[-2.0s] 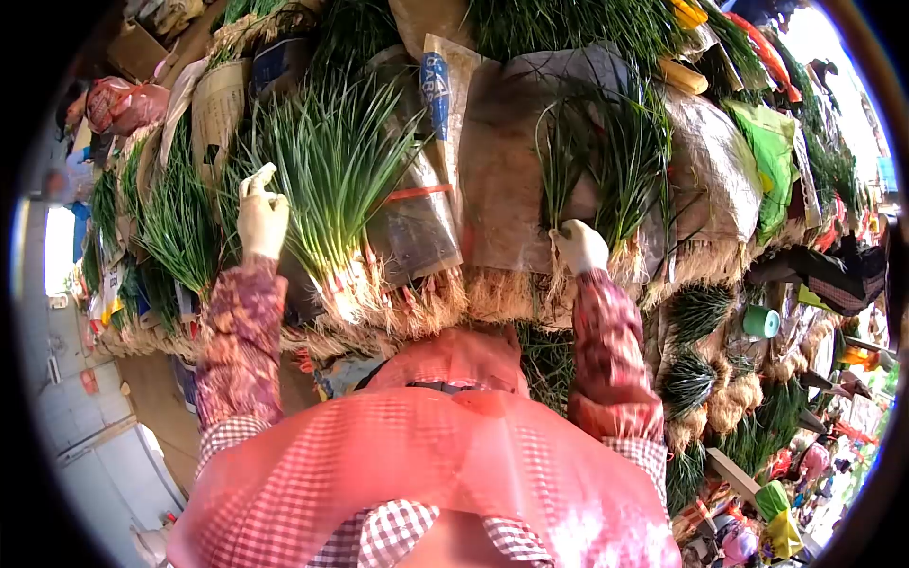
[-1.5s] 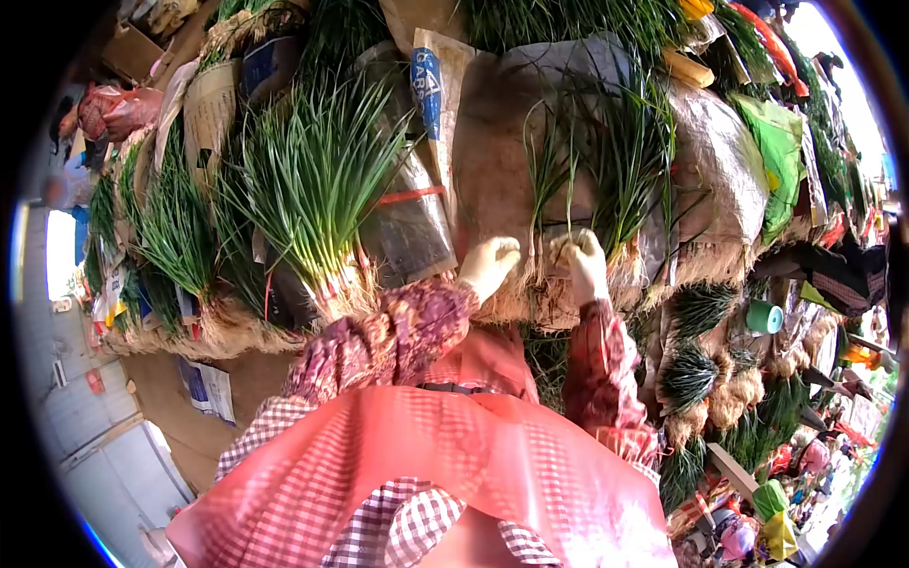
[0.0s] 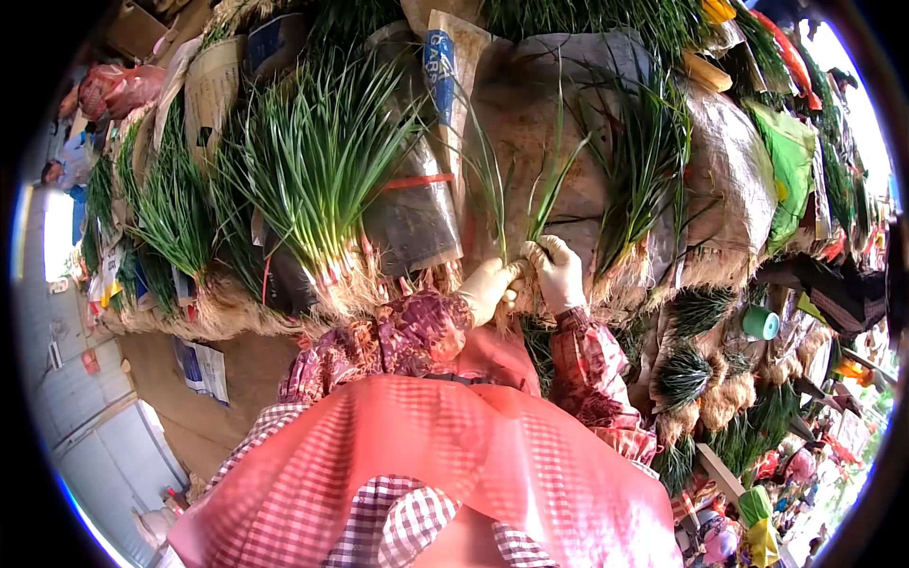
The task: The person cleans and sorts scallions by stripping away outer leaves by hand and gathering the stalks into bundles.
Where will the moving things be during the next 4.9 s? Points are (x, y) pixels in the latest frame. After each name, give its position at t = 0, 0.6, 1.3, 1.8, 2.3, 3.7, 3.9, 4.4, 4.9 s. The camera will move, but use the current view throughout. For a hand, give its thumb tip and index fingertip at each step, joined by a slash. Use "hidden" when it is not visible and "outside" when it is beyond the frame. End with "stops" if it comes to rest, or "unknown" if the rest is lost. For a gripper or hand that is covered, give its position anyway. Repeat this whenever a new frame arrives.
small bunch of scallions: (518, 227) (511, 222) (423, 215) (533, 238) (517, 242) (500, 234) (504, 242) (542, 238) (528, 225)
left hand: (519, 268)/(529, 266) (495, 264)/(509, 270) (441, 251)/(456, 249) (533, 281)/(539, 281) (519, 276)/(530, 278) (502, 294)/(516, 292) (513, 296)/(523, 294) (532, 303)/(541, 300) (548, 271)/(555, 264)
right hand: (534, 241)/(529, 242) (513, 239)/(506, 242) (551, 312)/(566, 309) (550, 262)/(546, 264) (567, 349)/(579, 343) (571, 334)/(580, 339) (576, 322)/(585, 331) (578, 304)/(574, 306) (635, 215)/(642, 220)

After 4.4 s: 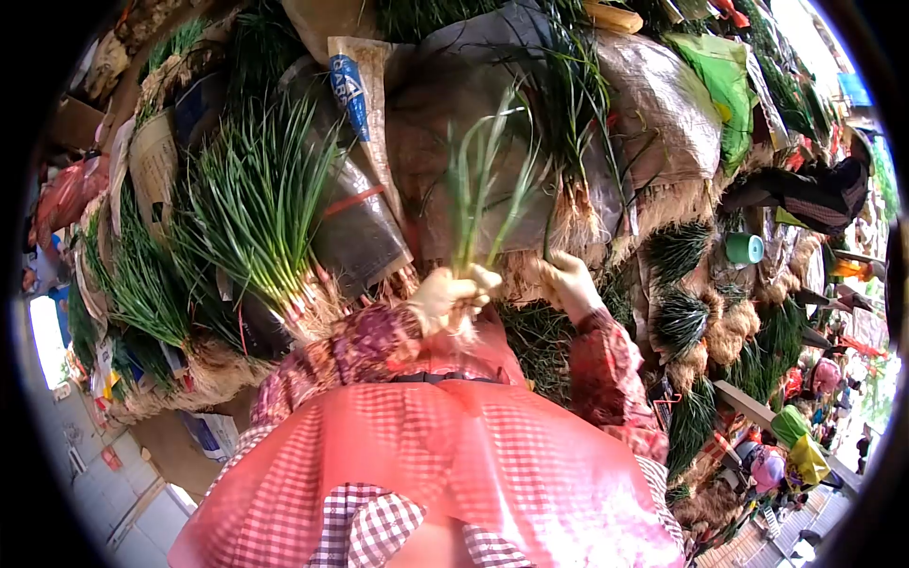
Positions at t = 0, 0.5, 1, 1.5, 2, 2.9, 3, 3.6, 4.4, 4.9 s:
small bunch of scallions: (472, 220) (454, 211) (482, 217) (457, 252) (482, 221) (512, 212) (520, 210) (497, 198) (534, 202) (512, 201)
left hand: (480, 285)/(487, 280) (485, 250)/(492, 242) (510, 262)/(513, 257) (465, 289)/(479, 293) (507, 285)/(513, 280) (512, 253)/(530, 253) (519, 255)/(539, 254) (537, 249)/(542, 241) (556, 243)/(560, 234) (550, 243)/(548, 231)
right hand: (527, 275)/(526, 277) (566, 173)/(575, 176) (541, 241)/(532, 248) (492, 274)/(482, 265) (537, 262)/(534, 263) (595, 266)/(584, 253) (566, 235)/(546, 222) (618, 214)/(629, 210) (613, 203)/(603, 203) (567, 213)/(558, 210)

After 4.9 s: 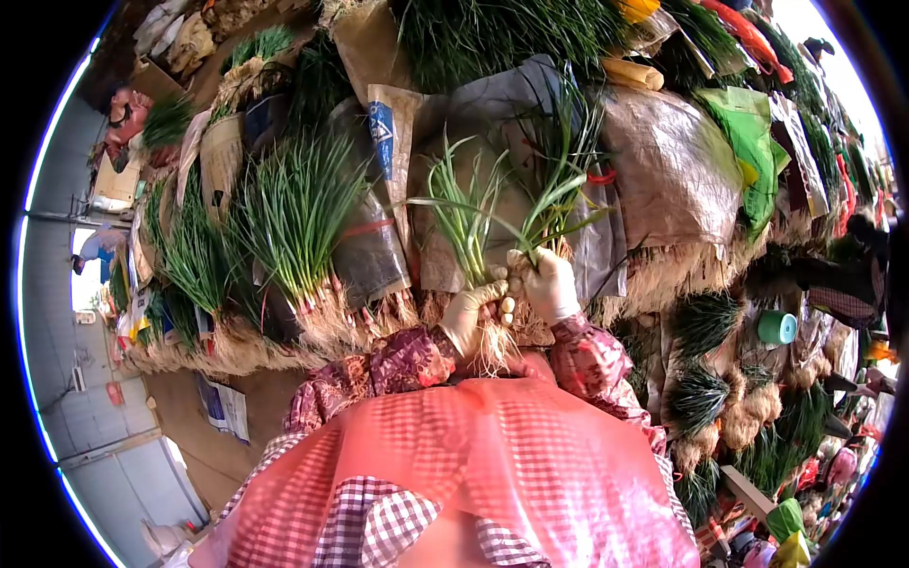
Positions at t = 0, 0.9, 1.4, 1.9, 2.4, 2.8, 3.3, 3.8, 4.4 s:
small bunch of scallions: (470, 244) (453, 253) (461, 248) (445, 246) (439, 242) (464, 247) (488, 241) (466, 253) (464, 259)
bunch of untrimmed dark scallions: (561, 163) (561, 163) (561, 163) (561, 163) (544, 179) (556, 199) (530, 199) (577, 199) (617, 213)
left hand: (499, 285)/(502, 275) (462, 298)/(468, 284) (457, 292)/(467, 297) (457, 290)/(466, 292) (468, 280)/(470, 271) (495, 280)/(501, 273) (531, 274)/(535, 268) (494, 291)/(501, 285) (484, 295)/(494, 298)
right hand: (518, 260)/(513, 258) (543, 272)/(535, 276) (484, 261)/(472, 260) (583, 333)/(590, 329) (543, 239)/(549, 201) (577, 240)/(580, 232) (539, 255)/(547, 239) (564, 249)/(568, 226) (502, 265)/(503, 266)

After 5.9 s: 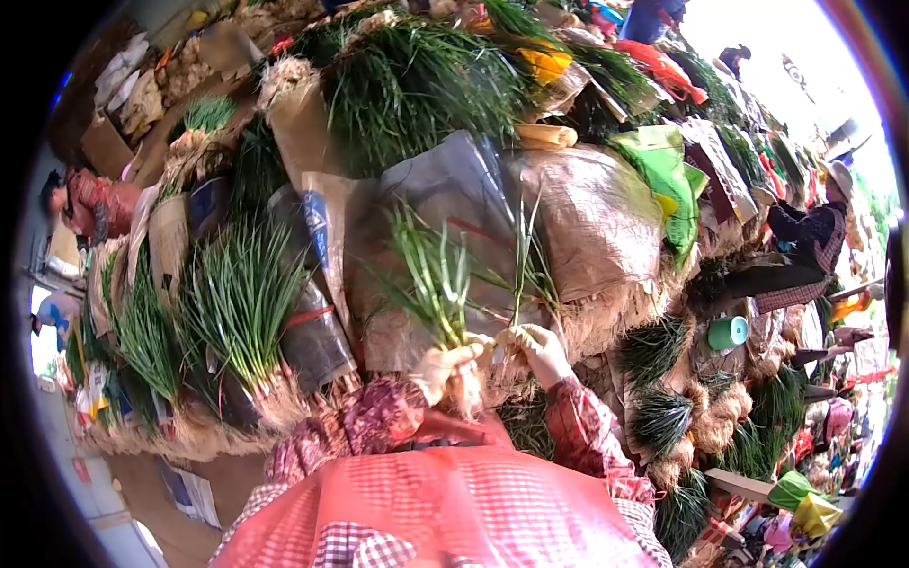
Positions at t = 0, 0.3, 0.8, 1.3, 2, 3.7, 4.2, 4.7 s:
small bunch of scallions: (445, 310) (460, 309) (456, 309) (438, 311) (448, 305) (418, 314) (400, 315) (402, 302)
left hand: (474, 349)/(481, 342) (481, 353)/(488, 350) (462, 360)/(467, 350) (447, 358)/(451, 342) (452, 352)/(455, 336) (444, 348)/(447, 344) (411, 363)/(422, 360) (443, 345)/(445, 333)
right hand: (516, 330)/(508, 334) (498, 345)/(492, 348) (491, 325)/(496, 329) (817, 359)/(805, 333) (576, 329)/(556, 315) (453, 323)/(447, 324) (509, 372)/(512, 370) (516, 290)/(514, 276)

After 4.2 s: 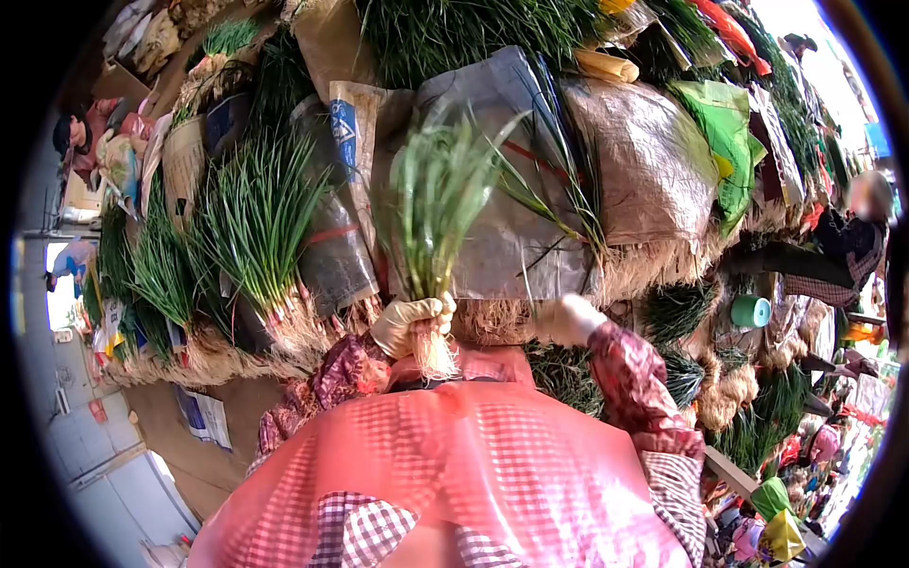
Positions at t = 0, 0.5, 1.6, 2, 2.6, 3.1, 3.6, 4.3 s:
small bunch of scallions: (430, 244) (434, 229) (458, 246) (473, 245) (449, 251) (475, 253) (439, 239) (372, 252)
bunch of untrimmed dark scallions: (575, 206) (575, 206) (575, 206) (564, 205) (585, 204) (585, 204) (577, 186) (546, 225)
left hand: (438, 301)/(451, 297) (477, 282)/(480, 268) (479, 304)/(489, 295) (501, 290)/(506, 282) (465, 294)/(474, 281) (490, 297)/(494, 290) (457, 285)/(466, 262) (372, 332)/(389, 305)
right hand: (542, 316)/(545, 314) (563, 227)/(562, 212) (566, 341)/(577, 349) (554, 255)/(554, 252) (558, 316)/(578, 313) (534, 278)/(535, 277) (585, 215)/(583, 209) (543, 258)/(543, 260)

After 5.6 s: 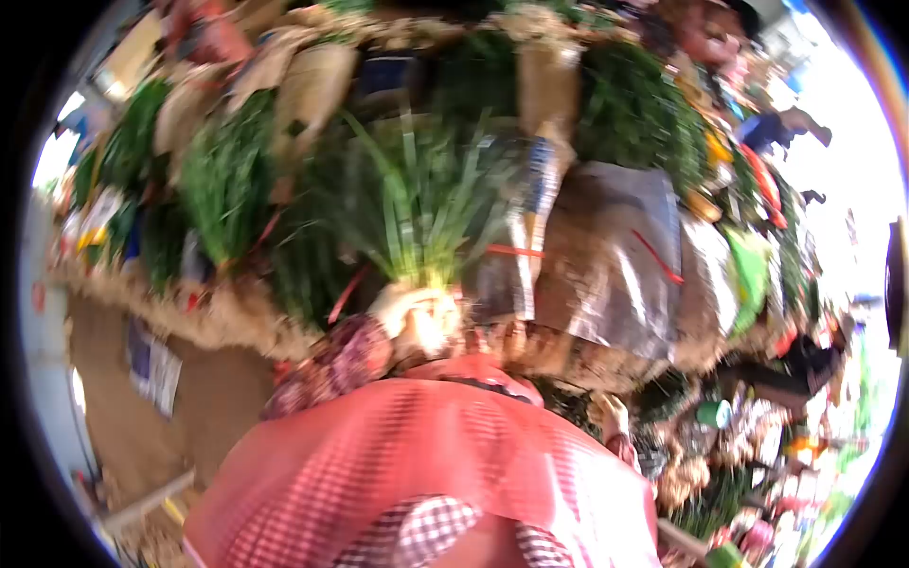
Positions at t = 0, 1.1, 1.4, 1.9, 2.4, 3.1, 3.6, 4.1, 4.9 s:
gray and blue plastic sack: (614, 256) (612, 259) (607, 248) (568, 254) (599, 243) (594, 258) stops
beige woven sack: (706, 277) (706, 277) (706, 277) (670, 273) (688, 289) (688, 296) (620, 292) (235, 227) (227, 207)
left hand: (434, 291)/(436, 288) (569, 318)/(569, 322) (562, 294)/(573, 307) (512, 306)/(519, 309) (604, 301)/(589, 293) (601, 351)/(609, 341) (560, 314)/(574, 302) (144, 254)/(143, 210) (452, 284)/(465, 268)
right hand: (598, 395)/(594, 398) (670, 329)/(670, 328) (589, 303)/(585, 290) (682, 323)/(689, 325) (633, 293)/(628, 290) (739, 305)/(741, 291) (553, 406)/(545, 396) (513, 367)/(500, 357) (567, 476)/(569, 477)

